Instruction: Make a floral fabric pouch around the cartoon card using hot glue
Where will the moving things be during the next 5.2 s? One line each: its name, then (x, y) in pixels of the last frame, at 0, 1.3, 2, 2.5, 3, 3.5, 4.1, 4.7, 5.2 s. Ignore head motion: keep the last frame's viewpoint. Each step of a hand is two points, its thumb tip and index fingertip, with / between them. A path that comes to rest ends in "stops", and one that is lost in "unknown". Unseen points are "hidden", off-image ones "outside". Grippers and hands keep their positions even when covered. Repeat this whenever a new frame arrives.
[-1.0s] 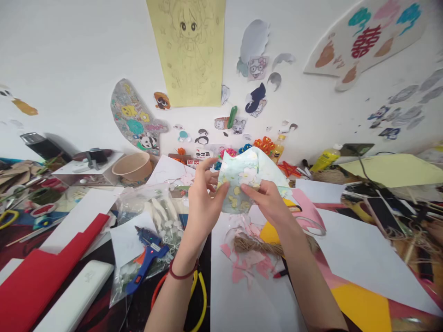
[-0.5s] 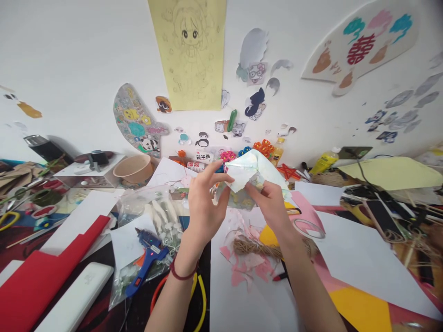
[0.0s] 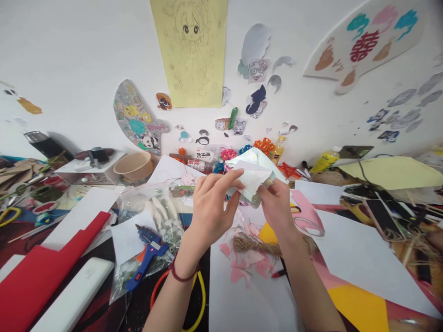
small floral fabric pouch piece: (249, 181) outside (229, 331) (219, 326) (214, 302) (205, 305) stops
blue hot glue gun: (150, 247) (150, 247) (151, 245) (152, 242) (148, 246) (138, 243) (153, 252) (161, 265) (125, 271)
small white paper square: (130, 237) (130, 237) (130, 237) (130, 237) (130, 237) (130, 237) (166, 220) (164, 236) (161, 224)
left hand: (235, 189)/(243, 173) (216, 296)/(205, 259) (151, 285)/(147, 269) (148, 265)/(142, 254) (147, 265)/(137, 251) (137, 262)/(126, 249) (145, 273)/(145, 259) (151, 284)/(151, 270) (124, 293)/(135, 287)
right hand: (252, 181)/(249, 176) (233, 316)/outside (239, 275)/(236, 264) (236, 277)/(224, 269) (231, 276)/(221, 264) (186, 314)/(180, 297) (232, 273)/(228, 269) (181, 233)/(182, 238) (196, 219)/(193, 227)

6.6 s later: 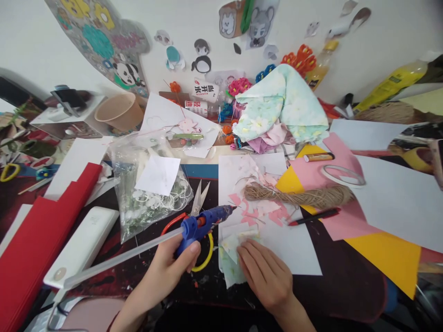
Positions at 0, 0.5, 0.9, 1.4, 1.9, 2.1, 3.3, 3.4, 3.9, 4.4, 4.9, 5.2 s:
blue hot glue gun: (201, 226) (200, 227) (204, 241) (209, 236) (208, 234) (206, 235) (204, 239) (204, 237) (211, 232) (214, 235) (210, 236) (201, 238)
left hand: (197, 240)/(189, 263) (197, 243)/(189, 264) (193, 256)/(189, 267) (205, 248)/(205, 249) (207, 245)/(201, 257) (203, 247)/(196, 260) (197, 252)/(186, 268) (200, 249)/(189, 265) (207, 243)/(197, 256) (209, 245)/(202, 258) (205, 247)/(197, 259) (197, 248)/(185, 263)

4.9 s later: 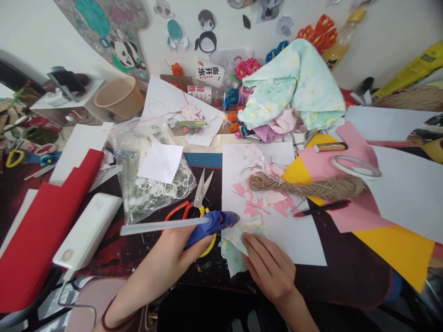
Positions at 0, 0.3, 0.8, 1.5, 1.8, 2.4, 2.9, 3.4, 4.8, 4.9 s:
small floral fabric pouch piece: (237, 244) (238, 244) (237, 244) (237, 245) (237, 245) (237, 243) (237, 244) (238, 245) (231, 234) (231, 234)
blue hot glue gun: (213, 224) (204, 226) (199, 229) (199, 234) (206, 231) (220, 220) (223, 221) (188, 228) (165, 235) (167, 235)
left hand: (208, 235)/(200, 246) (199, 235)/(188, 249) (193, 241)/(182, 254) (192, 243)/(184, 254) (201, 240)/(188, 253) (217, 231)/(214, 236) (222, 230)/(218, 232) (180, 245)/(178, 247) (159, 252)/(148, 275) (160, 254)/(150, 275)
right hand: (246, 250)/(242, 242) (247, 250)/(242, 243) (246, 249)/(243, 243) (247, 248)/(243, 243) (247, 249)/(243, 243) (247, 249)/(243, 243) (247, 250)/(244, 243) (247, 245)/(242, 240) (222, 258)/(223, 222) (221, 259)/(222, 224)

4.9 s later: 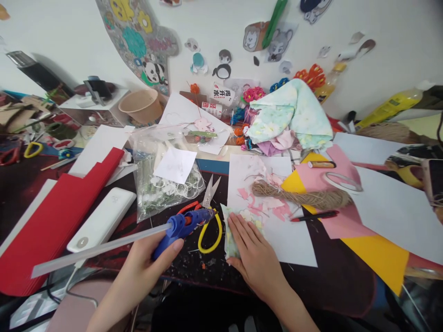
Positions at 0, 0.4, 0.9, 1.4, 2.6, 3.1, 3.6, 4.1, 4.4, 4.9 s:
small floral fabric pouch piece: (237, 231) (237, 233) (242, 226) (244, 222) (251, 235) stops
blue hot glue gun: (183, 225) (177, 225) (179, 232) (192, 238) (215, 250) (216, 242) (214, 242) (215, 242) (218, 255) (218, 253)
left hand: (179, 239)/(168, 259) (173, 240)/(162, 264) (174, 246)/(164, 268) (187, 251)/(176, 270) (208, 262)/(210, 263) (211, 254)/(211, 258) (212, 253)/(212, 254) (211, 251)/(212, 251) (213, 264)/(215, 266) (213, 262)/(214, 269)
right hand: (226, 254)/(229, 221) (219, 266)/(227, 224) (254, 242)/(249, 242) (245, 236)/(249, 238) (248, 222)/(248, 230) stops

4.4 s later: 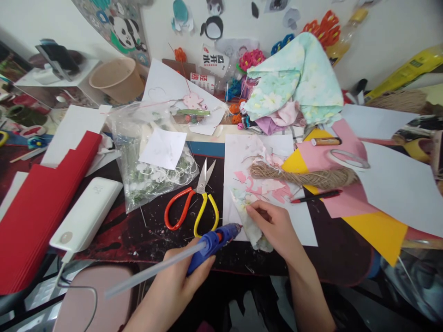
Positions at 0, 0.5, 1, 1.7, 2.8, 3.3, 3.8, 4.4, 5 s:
blue hot glue gun: (215, 243) (215, 241) (210, 236) (209, 227) (211, 229) (213, 228) (213, 233) (210, 232) (217, 240)
left hand: (209, 253)/(212, 254) (209, 250)/(210, 257) (206, 249)/(206, 249) (206, 239)/(206, 242) (206, 243)/(207, 242) (206, 242)/(206, 233) (206, 245)/(206, 242) (206, 244)/(204, 250) (210, 249)/(210, 245)

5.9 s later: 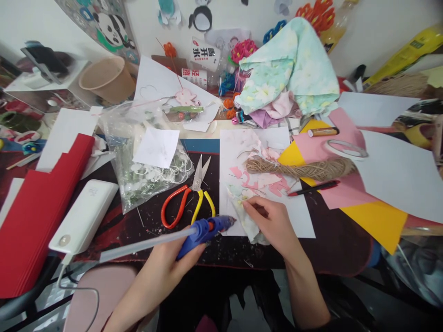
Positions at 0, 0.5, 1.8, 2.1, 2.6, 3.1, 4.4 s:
blue hot glue gun: (206, 231) (203, 222) (204, 227) (205, 229) (207, 225) (211, 227) (148, 240)
left hand: (201, 241)/(205, 232) (198, 237)/(202, 234) (199, 243)/(198, 245) (202, 243)/(199, 249) (201, 240)/(196, 248) (205, 240)/(198, 250) (141, 258)/(139, 283)
right hand: (244, 203)/(245, 212) (244, 203)/(244, 211) (245, 203)/(244, 212) (244, 204)/(244, 212) (245, 203)/(244, 212) (244, 203)/(245, 213) (231, 248)/(233, 213)

